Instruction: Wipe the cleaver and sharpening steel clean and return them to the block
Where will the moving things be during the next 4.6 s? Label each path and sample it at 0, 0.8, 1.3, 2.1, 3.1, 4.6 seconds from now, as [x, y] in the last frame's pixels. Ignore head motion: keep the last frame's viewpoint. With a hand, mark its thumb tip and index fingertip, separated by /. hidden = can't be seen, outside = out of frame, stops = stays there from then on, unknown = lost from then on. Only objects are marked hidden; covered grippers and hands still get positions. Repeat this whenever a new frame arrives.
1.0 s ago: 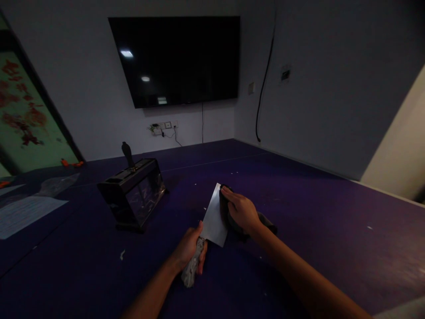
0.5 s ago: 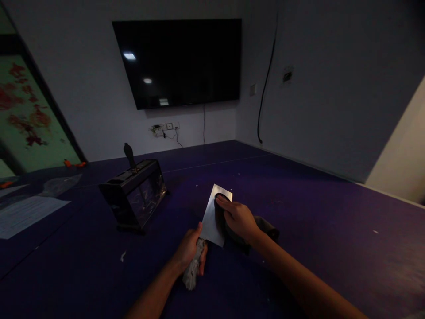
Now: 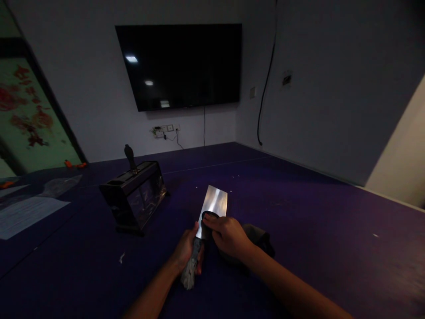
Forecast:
steel cleaver with marbled handle: [203, 230] [209, 234] [210, 236] stops
dark grey cloth: [238, 241] [240, 234] [244, 229] [242, 233] stops
left hand: [198, 223]/[202, 256] [200, 225]/[203, 262] [215, 239]/[205, 264] [219, 259]/[212, 255] stops
right hand: [216, 232]/[200, 220] [225, 216]/[212, 207] [231, 209]/[219, 198] [226, 215]/[214, 205] [228, 212]/[217, 203] [226, 215]/[214, 205]

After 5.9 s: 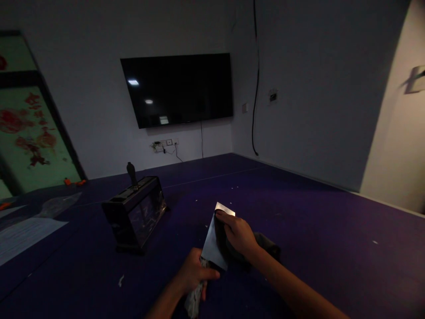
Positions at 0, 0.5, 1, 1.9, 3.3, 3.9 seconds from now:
left hand: [222, 277]/[215, 269] [223, 283]/[215, 272] [221, 276]/[217, 271] [217, 268]/[213, 267] [220, 273]/[213, 269] [219, 272]/[213, 270]
right hand: [228, 226]/[214, 215] [231, 222]/[219, 210] [224, 231]/[210, 220] [220, 243]/[202, 235] [222, 237]/[204, 231] [221, 238]/[204, 231]

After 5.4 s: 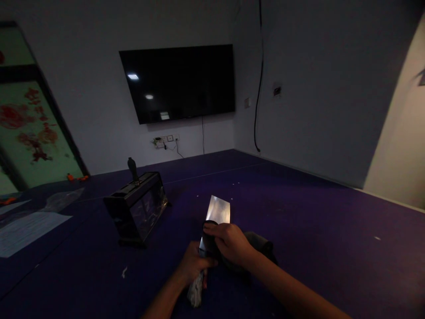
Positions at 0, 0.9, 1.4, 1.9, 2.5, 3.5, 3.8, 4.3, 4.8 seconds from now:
left hand: [218, 265]/[214, 262] [218, 261]/[212, 259] [218, 259]/[213, 257] [219, 260]/[213, 257] [218, 255]/[212, 259] [219, 259]/[212, 264] stops
right hand: [219, 239]/[202, 233] [222, 235]/[204, 224] [222, 233]/[205, 223] [223, 232]/[207, 220] [218, 245]/[199, 237] [217, 248]/[198, 245] [220, 238]/[203, 232] [220, 242]/[201, 237] [220, 240]/[202, 233]

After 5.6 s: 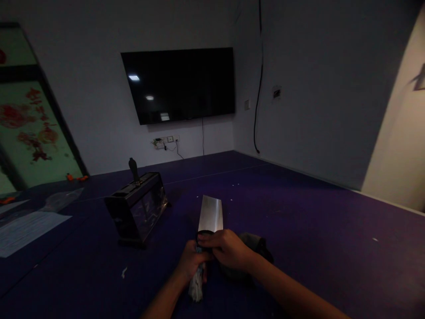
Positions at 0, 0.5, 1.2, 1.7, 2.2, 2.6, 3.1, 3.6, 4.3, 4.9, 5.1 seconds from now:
steel cleaver with marbled handle: [205, 230] [205, 229] [200, 235] [200, 235] [200, 235] [196, 233] stops
dark grey cloth: [238, 251] [238, 249] [238, 242] [237, 241] [238, 240] [239, 242] [237, 245] stops
left hand: [216, 252]/[210, 266] [216, 250]/[212, 259] [209, 247]/[205, 250] [210, 248]/[206, 250] [209, 247]/[206, 251] [205, 241]/[202, 246] [203, 240]/[201, 248] [204, 243]/[202, 247] [203, 242]/[201, 249] [205, 246]/[204, 250] [205, 246]/[204, 249]
right hand: [215, 250]/[195, 247] [215, 250]/[196, 245] [222, 234]/[206, 226] [222, 232]/[208, 223] [222, 234]/[208, 223] [219, 237]/[204, 228] [216, 248]/[198, 242] [218, 242]/[202, 230] [218, 243]/[200, 232] [218, 246]/[199, 239] [218, 243]/[200, 235]

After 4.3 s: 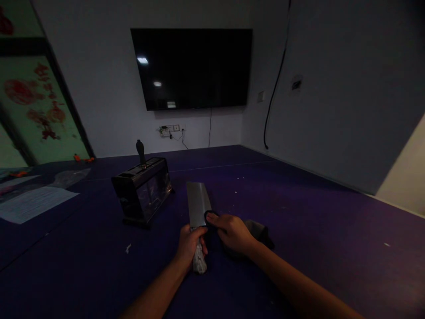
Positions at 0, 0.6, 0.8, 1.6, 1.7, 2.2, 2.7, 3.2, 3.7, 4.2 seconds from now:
steel cleaver with marbled handle: [198, 221] [201, 222] [200, 222] [204, 223] [204, 223] [202, 223] [206, 218] [203, 224] stops
left hand: [207, 228]/[204, 234] [209, 232]/[207, 236] [209, 232]/[207, 234] [211, 235]/[209, 238] [212, 235]/[209, 238] [212, 236]/[209, 238] [214, 236]/[209, 245] [213, 237]/[210, 239] [214, 239]/[211, 241] [215, 242]/[212, 243]
right hand: [222, 231]/[204, 219] [222, 233]/[204, 225] [222, 230]/[205, 221] [225, 223]/[212, 211] [225, 223]/[212, 211] [221, 233]/[204, 221] [215, 237]/[197, 229] [223, 226]/[206, 214] [227, 219]/[215, 206] [222, 229]/[204, 214]

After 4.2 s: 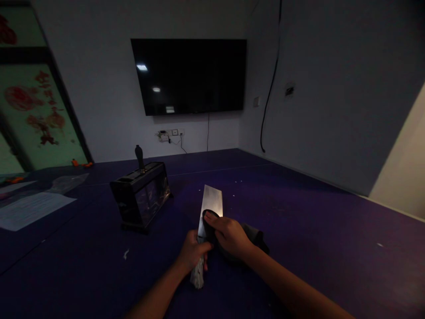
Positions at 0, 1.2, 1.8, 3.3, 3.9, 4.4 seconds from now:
right hand: [219, 232]/[202, 218] [226, 222]/[216, 207] [225, 223]/[213, 209] [229, 219]/[219, 204] [230, 218]/[222, 204] [231, 217]/[223, 205]

